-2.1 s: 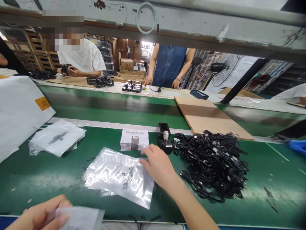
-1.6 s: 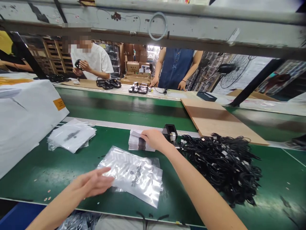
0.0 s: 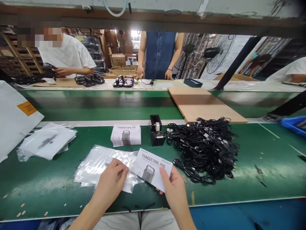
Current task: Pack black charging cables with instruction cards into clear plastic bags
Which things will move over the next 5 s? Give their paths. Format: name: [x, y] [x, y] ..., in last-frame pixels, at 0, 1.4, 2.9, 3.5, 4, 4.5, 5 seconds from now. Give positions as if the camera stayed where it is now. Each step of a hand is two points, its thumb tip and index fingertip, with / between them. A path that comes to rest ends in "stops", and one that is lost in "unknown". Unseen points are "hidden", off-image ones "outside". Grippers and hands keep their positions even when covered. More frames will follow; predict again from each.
white instruction card: [151, 169] [138, 170] [112, 165] [125, 169] [136, 169] [134, 162] [135, 159]
clear plastic bag: [109, 167] [117, 164] [107, 162] [116, 166] [130, 165] [133, 161] [132, 158]
coiled black charging cable: hidden hidden hidden [121, 173] [131, 174] [134, 171] [135, 168]
left hand: [128, 168]/[129, 177] [134, 169]/[133, 174] [114, 145]/[114, 143] [121, 154]/[127, 155] [129, 154]/[132, 156] [132, 154]/[130, 151] [133, 153]/[133, 149]
right hand: [160, 166]/[158, 164] [154, 173]/[154, 174] [116, 158]/[119, 157] [139, 165]/[138, 141] [154, 148]/[145, 150] [158, 134]/[157, 138] [144, 153]/[146, 161]

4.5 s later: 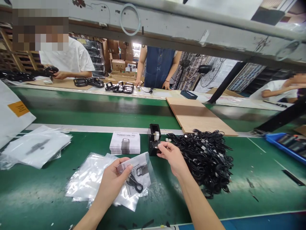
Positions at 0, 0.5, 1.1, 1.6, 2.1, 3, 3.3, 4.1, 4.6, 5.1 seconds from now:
white instruction card: [136, 174] [137, 171] [125, 176] hidden hidden hidden hidden hidden hidden hidden
clear plastic bag: [137, 174] [137, 171] [125, 177] hidden hidden hidden hidden hidden hidden hidden
coiled black charging cable: [135, 183] [136, 181] [123, 191] hidden hidden hidden hidden hidden hidden hidden
white instruction card: [125, 141] [125, 141] [125, 141] [125, 141] [122, 139] [160, 182] [159, 183] [154, 193] [147, 200] [150, 207]
left hand: [133, 165]/[130, 161] [135, 164]/[134, 159] [123, 172]/[122, 165] unknown
right hand: [159, 144]/[158, 148] [146, 164]/[148, 173] [137, 181]/[140, 168] [123, 153]/[123, 141] [124, 148]/[120, 151] [169, 182]/[167, 182] [170, 186]/[166, 185] [157, 199]/[156, 200] [155, 201]/[152, 202] [157, 210]/[156, 214]

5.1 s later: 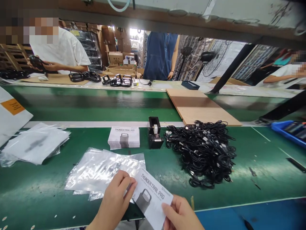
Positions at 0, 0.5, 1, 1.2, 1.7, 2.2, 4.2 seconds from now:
white instruction card: [151, 198] [148, 190] [119, 176] [113, 176] [114, 172] [112, 173] [113, 188]
clear plastic bag: [115, 172] [113, 173] [115, 174] [116, 174] [114, 176] [111, 175] [113, 184]
coiled black charging cable: hidden hidden hidden hidden hidden [145, 169] [111, 196]
left hand: [133, 183]/[135, 184] [133, 181]/[134, 186] [135, 179]/[134, 185] [132, 176]/[130, 181] [134, 174]/[132, 180] [135, 177]/[135, 182] [110, 168]/[113, 171]
right hand: [157, 200]/[156, 204] [159, 192]/[163, 201] [133, 174]/[133, 181] [148, 161]/[147, 163] [174, 144]/[171, 142] [144, 165]/[144, 172] [137, 170]/[140, 170]

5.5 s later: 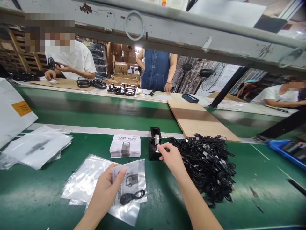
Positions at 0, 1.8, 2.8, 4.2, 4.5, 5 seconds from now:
white instruction card: [126, 144] [126, 142] [159, 190] [143, 206] [123, 184] [114, 181]
clear plastic bag: [91, 180] [91, 180] [112, 183] [114, 185] [118, 186] [117, 184]
left hand: [127, 168]/[126, 173] [81, 186]/[95, 181] [132, 185]/[129, 189] [131, 190]/[131, 195] [136, 188]/[134, 197] [133, 186]/[132, 193]
right hand: [159, 145]/[159, 150] [128, 147]/[128, 149] [171, 190]/[167, 188] [157, 205]/[154, 210] [135, 189]/[135, 194] [175, 161]/[170, 162]

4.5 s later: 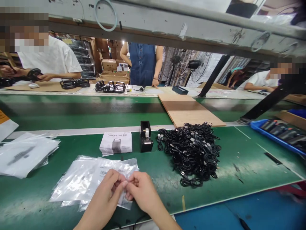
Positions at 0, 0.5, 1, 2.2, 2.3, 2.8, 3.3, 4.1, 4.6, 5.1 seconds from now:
white instruction card: [115, 179] [106, 178] [105, 178] [106, 212] [125, 206] [118, 190] [123, 188] [121, 179] hidden hidden
clear plastic bag: [108, 181] [108, 180] [108, 181] [105, 204] [123, 196] [118, 187] [121, 185] [120, 179] hidden hidden
coiled black charging cable: hidden [158, 142] [138, 186] [97, 206] [115, 204] [114, 188] [118, 188] [118, 185] hidden hidden
left hand: [126, 181]/[125, 189] [124, 179]/[124, 186] [123, 177]/[122, 184] [101, 183]/[109, 170] [109, 179]/[111, 180] [98, 162]/[114, 163] [119, 168]/[119, 173] [118, 168]/[118, 171] unknown
right hand: [127, 182]/[127, 186] [164, 151]/[160, 152] [144, 183]/[140, 190] [100, 191]/[108, 183] [116, 187]/[127, 180] [138, 166]/[130, 169] [148, 137]/[149, 141] [121, 166]/[126, 180] [117, 156]/[117, 145] [116, 144]/[118, 146]

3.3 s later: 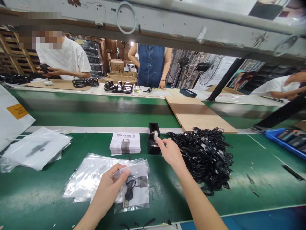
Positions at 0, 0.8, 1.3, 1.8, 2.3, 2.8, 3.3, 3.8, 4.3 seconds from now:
white instruction card: [135, 190] [132, 180] hidden hidden hidden hidden hidden hidden hidden
white instruction card: [125, 141] [125, 141] [125, 141] [124, 141] [129, 163] [161, 171] [166, 180] [158, 204] [149, 186]
clear plastic bag: [93, 176] [93, 176] [93, 176] [93, 176] [93, 176] [93, 176] [117, 177] [120, 178] [120, 179]
right hand: [159, 140]/[159, 144] [133, 167]/[136, 182] [128, 157]/[128, 146] [126, 145]/[128, 147] [136, 163]/[141, 147] [169, 174]/[167, 171] [175, 185]/[172, 181] [164, 208]/[162, 209] [162, 184]/[165, 191]

